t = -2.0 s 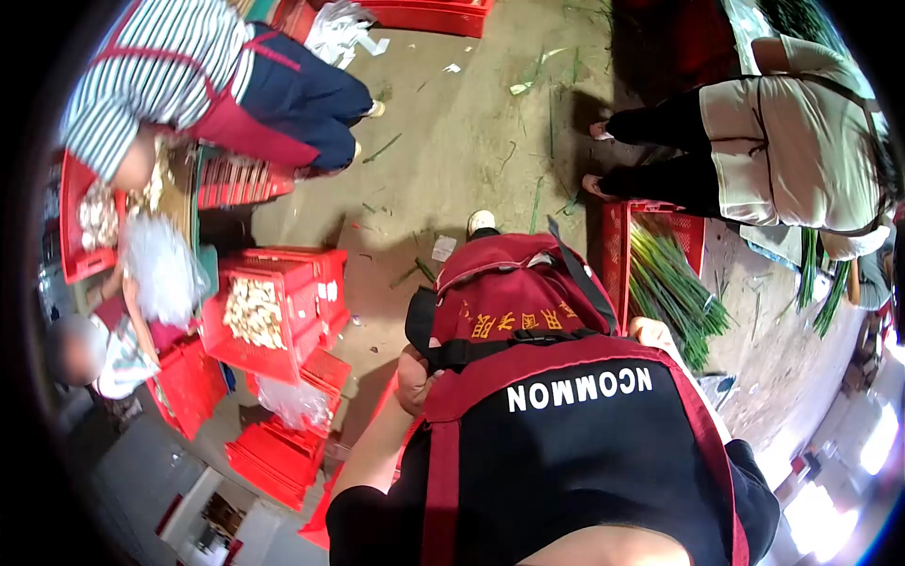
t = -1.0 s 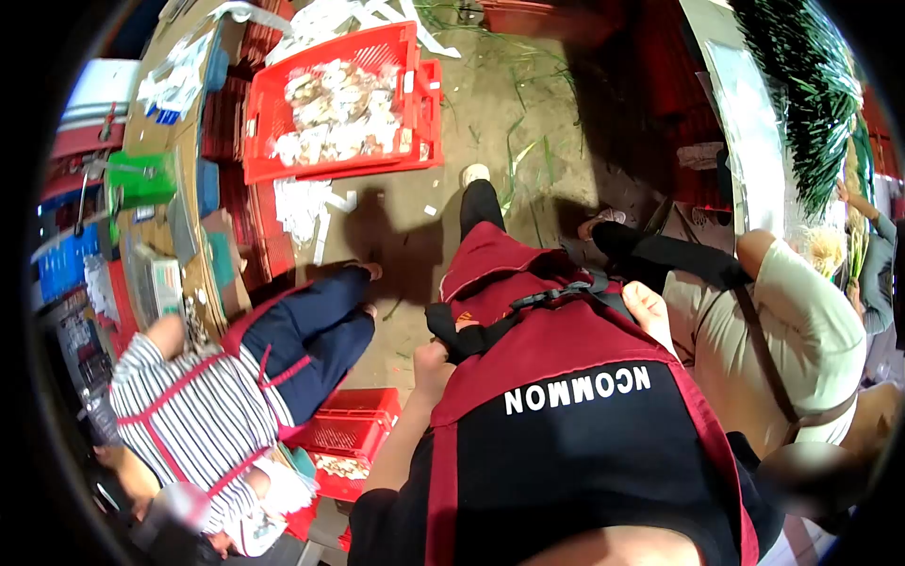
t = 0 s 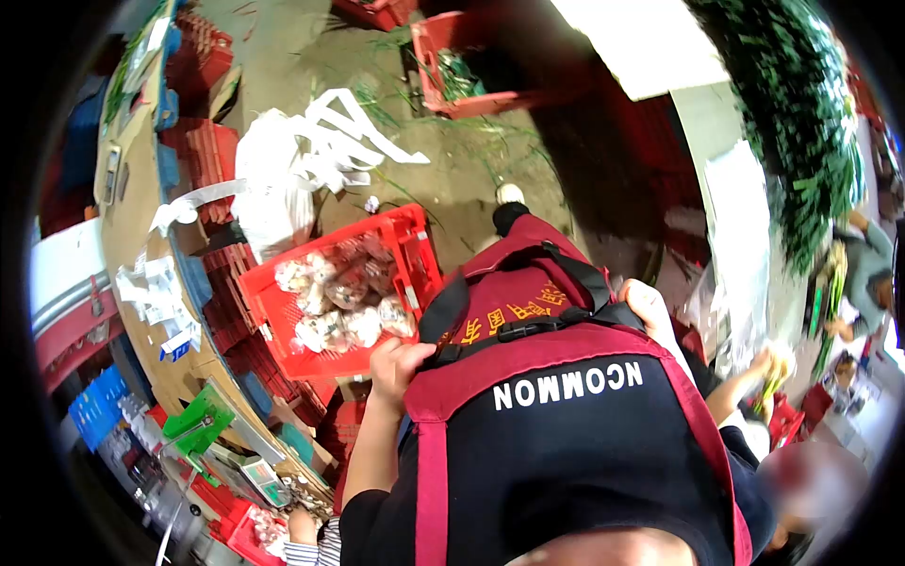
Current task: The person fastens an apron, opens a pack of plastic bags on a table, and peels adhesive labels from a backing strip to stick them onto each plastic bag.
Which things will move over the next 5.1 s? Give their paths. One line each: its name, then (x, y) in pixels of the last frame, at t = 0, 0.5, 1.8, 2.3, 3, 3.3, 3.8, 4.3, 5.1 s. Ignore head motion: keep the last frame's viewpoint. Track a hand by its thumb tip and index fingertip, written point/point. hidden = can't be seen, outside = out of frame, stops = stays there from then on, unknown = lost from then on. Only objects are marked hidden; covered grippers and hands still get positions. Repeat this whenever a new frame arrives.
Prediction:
left hand: (436, 366)/(428, 347) (358, 264)/(342, 247) (158, 143)/(160, 134) (142, 104)/(145, 112) (130, 93)/(134, 95) (127, 98)/(131, 99) (126, 84)/(126, 89) (145, 64)/(150, 67) (129, 102)/(129, 114)
right hand: (628, 292)/(627, 309) (506, 80)/(516, 95) (181, 32)/(183, 38) (181, 21)/(182, 23) (158, 29)/(159, 29) (148, 40)/(149, 37) (128, 72)/(131, 67) (118, 92)/(121, 87) (122, 107)/(126, 101)

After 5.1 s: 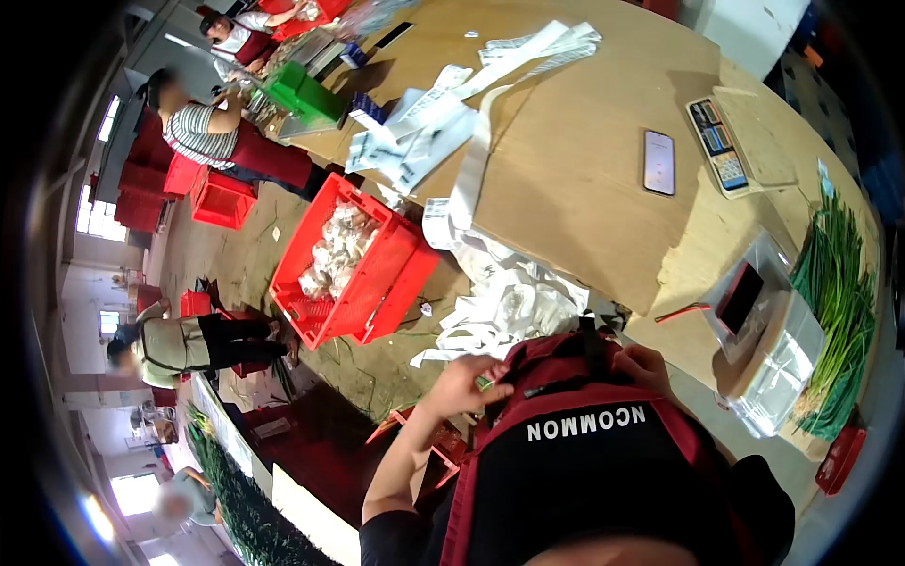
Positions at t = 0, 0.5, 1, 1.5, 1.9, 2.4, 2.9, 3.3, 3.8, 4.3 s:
long white label backing strip: (474, 163) (474, 163) (474, 170) (481, 169) (485, 162) (492, 167) (490, 233) (501, 257) (483, 246) (503, 203)
smartphone with lit screen: (659, 161) (659, 161) (659, 161) (659, 161) (659, 161) (659, 161) (645, 153) (496, 172) (450, 167) (463, 156)
left hand: (508, 395)/(506, 371) (443, 218)/(429, 213) (443, 201)/(430, 204) (439, 201)/(435, 204) (438, 196)/(434, 203) (449, 215)/(442, 220) (492, 320)/(487, 326) (510, 332)/(502, 339) (506, 355)/(500, 360) (542, 325)/(534, 326)
right hand: (621, 353)/(616, 364) (600, 351)/(597, 363) (651, 335)/(644, 350) (658, 325)/(650, 337) (656, 315)/(649, 326) (656, 208)/(668, 195) (635, 181)/(667, 150) (512, 203)/(517, 147) (458, 196)/(457, 144) (532, 199)/(537, 157)

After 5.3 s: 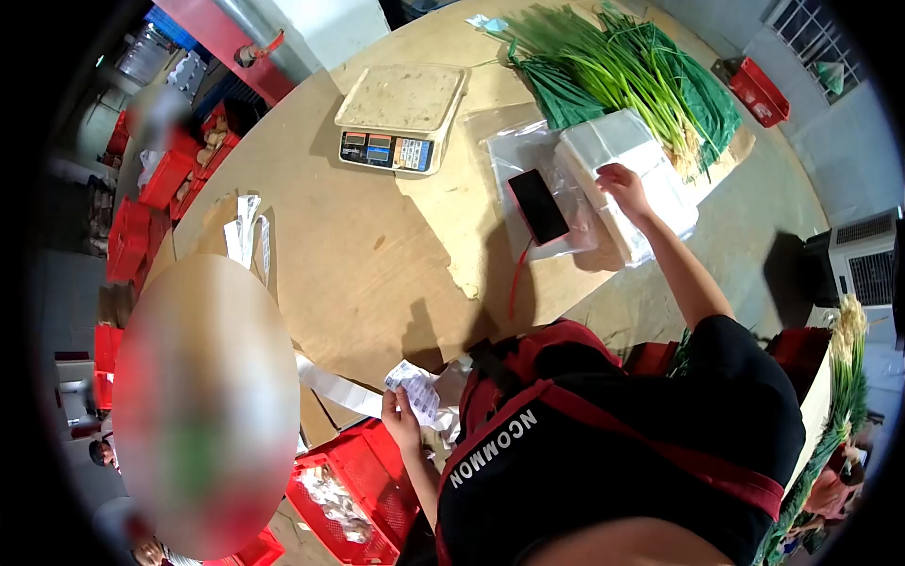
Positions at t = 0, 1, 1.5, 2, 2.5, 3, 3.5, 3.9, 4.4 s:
long white label backing strip: (344, 392) (338, 384) (328, 382) (335, 388) (342, 398) (366, 397) (403, 383) (542, 254) (564, 205)
black phone with red case and strap: (537, 205) (524, 206) (526, 209) (515, 97) (505, 96) (515, 106) stops
thick pack of clear plastic bags: (626, 187) (626, 187) (626, 187) (626, 187) (626, 187) (626, 187) (626, 187) (649, 170) (648, 160)
left hand: (399, 389)/(406, 395) (424, 398)/(424, 410) (422, 394)/(423, 403) (428, 401)/(427, 399) (426, 432)/(422, 423) (414, 447)/(413, 441) (472, 366)/(471, 360) (628, 221)/(621, 205) (655, 214)/(643, 197)
right hand: (597, 183)/(594, 175) (536, 241)/(547, 190) (533, 236)/(546, 195) (509, 119)/(534, 109) (503, 104)/(509, 86) (617, 160)/(618, 145) (658, 175)/(658, 160) (684, 192)/(678, 170) (694, 218)/(685, 189)

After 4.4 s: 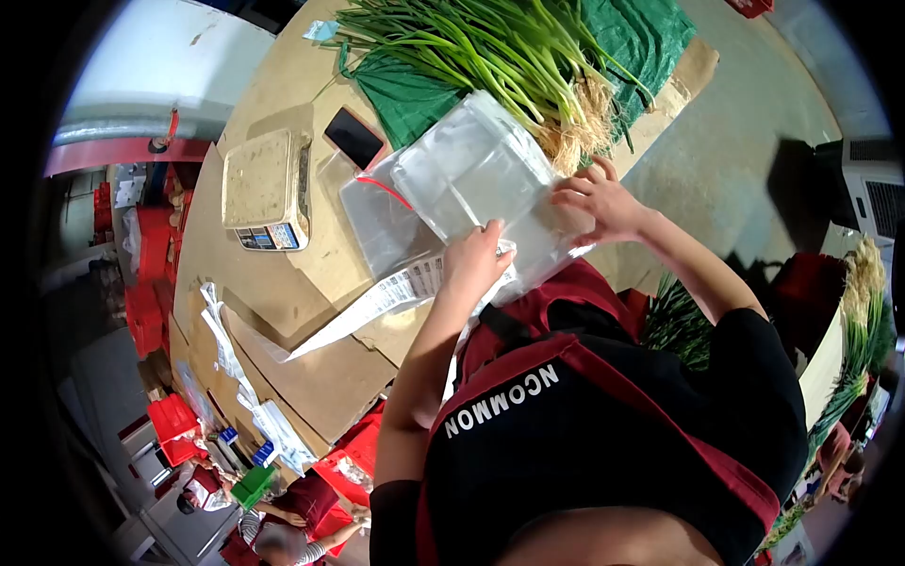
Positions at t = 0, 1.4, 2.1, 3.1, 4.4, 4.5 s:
long white label backing strip: (371, 306) (386, 254) (400, 246) (375, 256) (349, 271) (345, 273)
thick pack of clear plastic bags: (484, 188) (480, 170) (484, 169) (479, 166) (474, 172) (473, 172)
left hand: (513, 253)/(492, 235) (555, 241)/(540, 210) (558, 231)/(548, 216) (547, 212)/(540, 207) (526, 253)/(526, 224) (525, 251)/(522, 222)
right hand: (577, 243)/(559, 204) (570, 225)/(560, 180) (582, 226)/(561, 173) (563, 239)/(569, 221) (537, 209)/(555, 180) (536, 209)/(554, 182)

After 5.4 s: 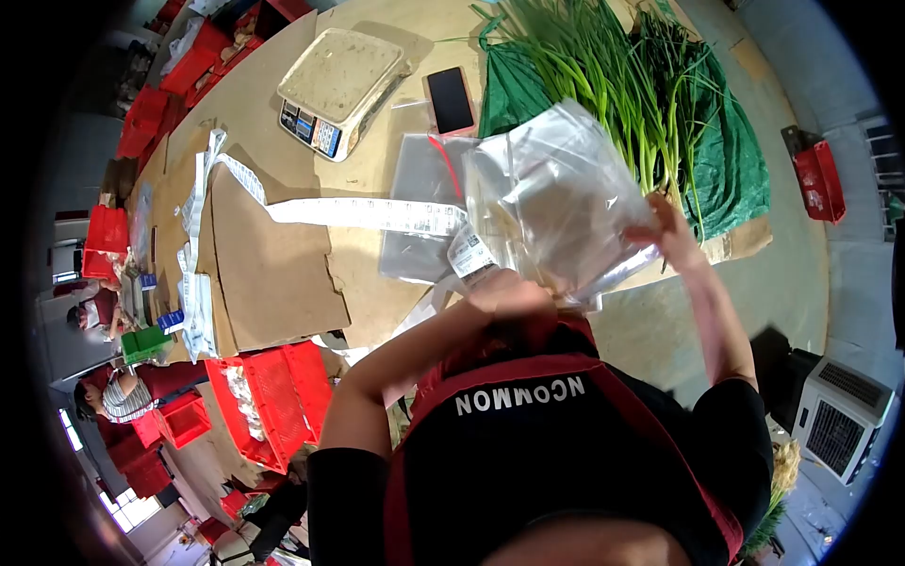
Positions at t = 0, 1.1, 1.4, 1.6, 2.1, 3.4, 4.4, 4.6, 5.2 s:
long white label backing strip: (361, 214) (305, 239) (305, 233) (301, 240) (304, 238) (269, 271) (179, 307) (180, 295) (197, 249)
thin stack of clear plastic bags: (573, 198) (511, 273) (500, 279) (490, 281) (489, 282) (464, 354) (244, 370) (226, 356) (229, 331)
left hand: (541, 301)/(554, 294) (482, 286)/(485, 269) (467, 309)/(470, 287) (466, 312)/(471, 290) (468, 314)/(471, 286) (462, 341)/(456, 309) (272, 387)/(276, 374) (300, 389)/(304, 376) (213, 337)/(223, 338)
right hand: (640, 224)/(644, 195) (561, 331)/(559, 317) (555, 246)/(565, 232) (531, 221)/(531, 203) (530, 220)/(533, 213) (493, 311)/(481, 288) (253, 335)/(250, 316) (235, 332)/(232, 314) (239, 324)/(235, 312)

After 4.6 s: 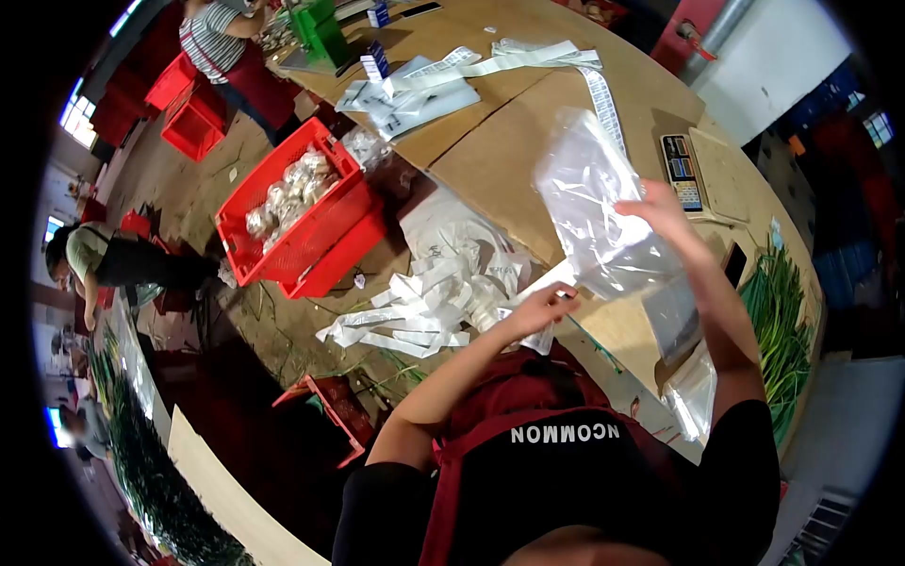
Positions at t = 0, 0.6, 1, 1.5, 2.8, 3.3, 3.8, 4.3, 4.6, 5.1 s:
long white label backing strip: (605, 110) (624, 117) (630, 117) (633, 142) (622, 134) (617, 147) (585, 204) (625, 147) (417, 114) (285, 245)
thin stack of clear plastic bags: (600, 205) (558, 186) (540, 176) (537, 205) (531, 155) (528, 169) stops
left hand: (576, 304)/(572, 296) (533, 153)/(492, 156) (547, 147)/(522, 148) (549, 188)/(531, 178) (461, 200)/(475, 216) (465, 268)/(441, 273) (380, 158)/(387, 154) (330, 169)/(339, 184) (232, 237)/(245, 229) (154, 442)/(151, 442)
right hand: (620, 209)/(622, 194) (569, 189)/(582, 180) (569, 204)/(579, 187) (561, 256)/(563, 229) (575, 142)/(565, 147) (554, 168)/(557, 178) (603, 234)/(609, 227) (677, 155)/(682, 146) (498, 99)/(477, 98) (485, 173)/(481, 172)

